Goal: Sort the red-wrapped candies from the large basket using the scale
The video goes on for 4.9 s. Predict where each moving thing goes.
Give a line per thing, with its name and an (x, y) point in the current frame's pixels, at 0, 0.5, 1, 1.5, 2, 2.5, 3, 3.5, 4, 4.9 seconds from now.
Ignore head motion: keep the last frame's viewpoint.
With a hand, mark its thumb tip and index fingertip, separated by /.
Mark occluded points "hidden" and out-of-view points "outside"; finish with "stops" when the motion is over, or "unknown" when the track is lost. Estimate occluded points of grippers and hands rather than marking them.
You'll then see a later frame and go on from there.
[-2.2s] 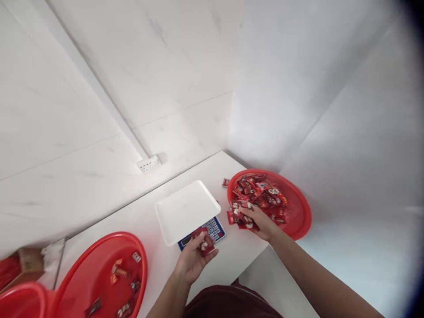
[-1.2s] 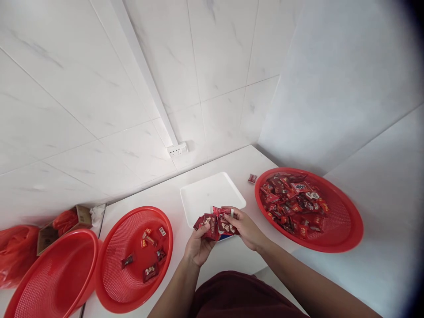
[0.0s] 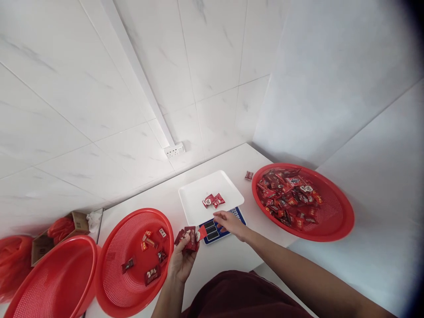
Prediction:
bunch of dark red candy packets: (188, 238) (201, 261) (192, 270) (200, 273) (199, 271) (195, 263) (192, 264) (192, 262) (191, 264) (187, 259)
bright red candy packet: (201, 232) (221, 267) (208, 219) (185, 207) stops
dark red candy packet: hidden hidden hidden hidden (213, 272) (214, 246) (196, 213) stops
left hand: (190, 236)/(188, 233) (206, 260)/(204, 255) (196, 266)/(194, 262) (208, 275)/(207, 265) (204, 276)/(205, 260) (198, 261)/(197, 253) (194, 261)/(194, 251) (199, 264)/(200, 252) (201, 267)/(200, 257) (193, 261)/(193, 257)
right hand: (214, 218)/(212, 217) (222, 269)/(222, 264) (211, 229)/(212, 222) (205, 270)/(206, 265) (213, 265)/(219, 268) (217, 246)/(220, 249) (199, 248)/(202, 249) (197, 271)/(200, 264) (202, 273)/(208, 274) (201, 231)/(203, 227)

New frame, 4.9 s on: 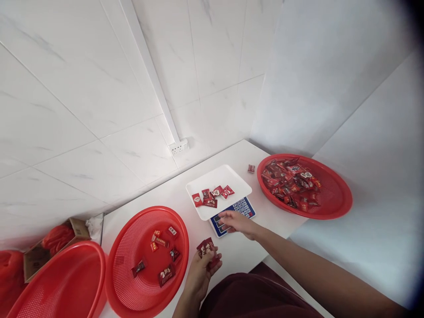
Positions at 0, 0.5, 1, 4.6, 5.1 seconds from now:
bunch of dark red candy packets: (207, 249) (217, 256) (209, 250) (213, 198) (213, 198)
dark red candy packet: hidden (224, 255) (230, 249) (235, 250) (235, 250)
left hand: (214, 249)/(212, 247) (228, 258)/(225, 250) (212, 247)/(212, 243) unknown
right hand: (219, 220)/(218, 217) (223, 256)/(227, 258) (228, 244)/(232, 248) (234, 246)/(236, 249) (235, 246)/(238, 249)

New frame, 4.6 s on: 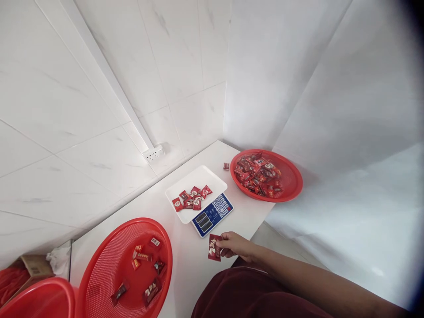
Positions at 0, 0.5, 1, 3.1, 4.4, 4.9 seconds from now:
red plastic basket: (38, 302) (38, 302) (38, 302) (122, 269) (146, 248) (146, 248)
dark red candy packet: (215, 247) (215, 247) (216, 242) (262, 189) hidden hidden
right hand: (213, 243)/(216, 246) (214, 243)/(218, 246) (215, 239)/(217, 241) (261, 187)/(261, 188) unknown

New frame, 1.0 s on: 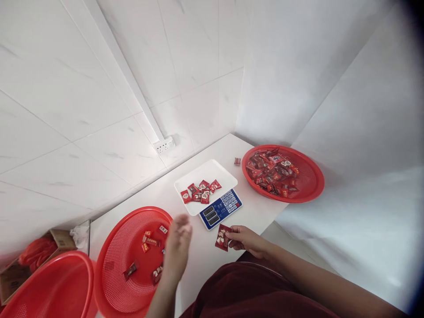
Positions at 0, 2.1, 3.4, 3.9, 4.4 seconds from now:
red plastic basket: (52, 290) (133, 252) (155, 236) stops
dark red candy packet: (223, 237) (276, 188) hidden hidden hidden
right hand: (223, 234)/(225, 236) (276, 185)/(275, 186) unknown

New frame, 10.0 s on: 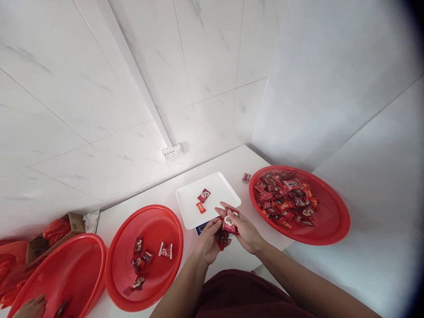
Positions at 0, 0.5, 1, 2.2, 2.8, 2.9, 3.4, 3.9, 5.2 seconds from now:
handful of mixed red candies: (225, 230) (200, 244) (196, 251) (212, 236) (204, 241) (206, 241) (207, 240) (200, 228) hidden
left hand: (222, 221)/(221, 220) (197, 231)/(198, 233) (193, 237)/(195, 240) (204, 227)/(211, 228) (202, 235)/(203, 235) (206, 236)/(207, 237) (209, 245)/(207, 228) (203, 230)/(199, 223) (219, 233)/(219, 237)
right hand: (228, 209)/(222, 203) (220, 203)/(223, 203) (221, 203)/(221, 203) (218, 239)/(216, 235) (213, 221)/(212, 220) (212, 232)/(210, 235) (221, 234)/(221, 232) (224, 230)/(225, 229) (220, 237)/(220, 240)

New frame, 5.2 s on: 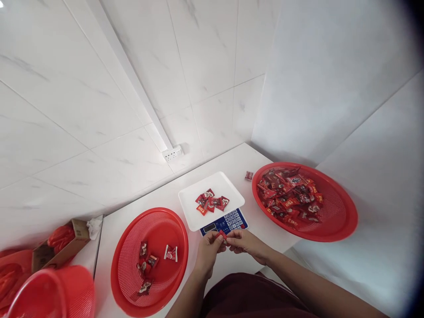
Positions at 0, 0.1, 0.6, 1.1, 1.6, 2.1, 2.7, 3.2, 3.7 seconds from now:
small red candy: (223, 235) (222, 235) (224, 235) (223, 236) (217, 215) (209, 207) (209, 207) (198, 216) (234, 253)
left hand: (224, 234)/(224, 238) (223, 233)/(224, 237) (228, 236)/(228, 236) (224, 235)/(226, 237) (219, 214)/(221, 214) (215, 213)/(217, 215) (217, 213)/(216, 213) (200, 213)/(201, 217) (237, 257)/(232, 255)
right hand: (225, 238)/(226, 241) (225, 236)/(227, 241) (227, 234)/(232, 241) (226, 237)/(230, 243) (229, 236)/(229, 238) (236, 238)/(237, 241) (238, 243)/(238, 244) (241, 245)/(241, 246) (231, 259)/(229, 256)

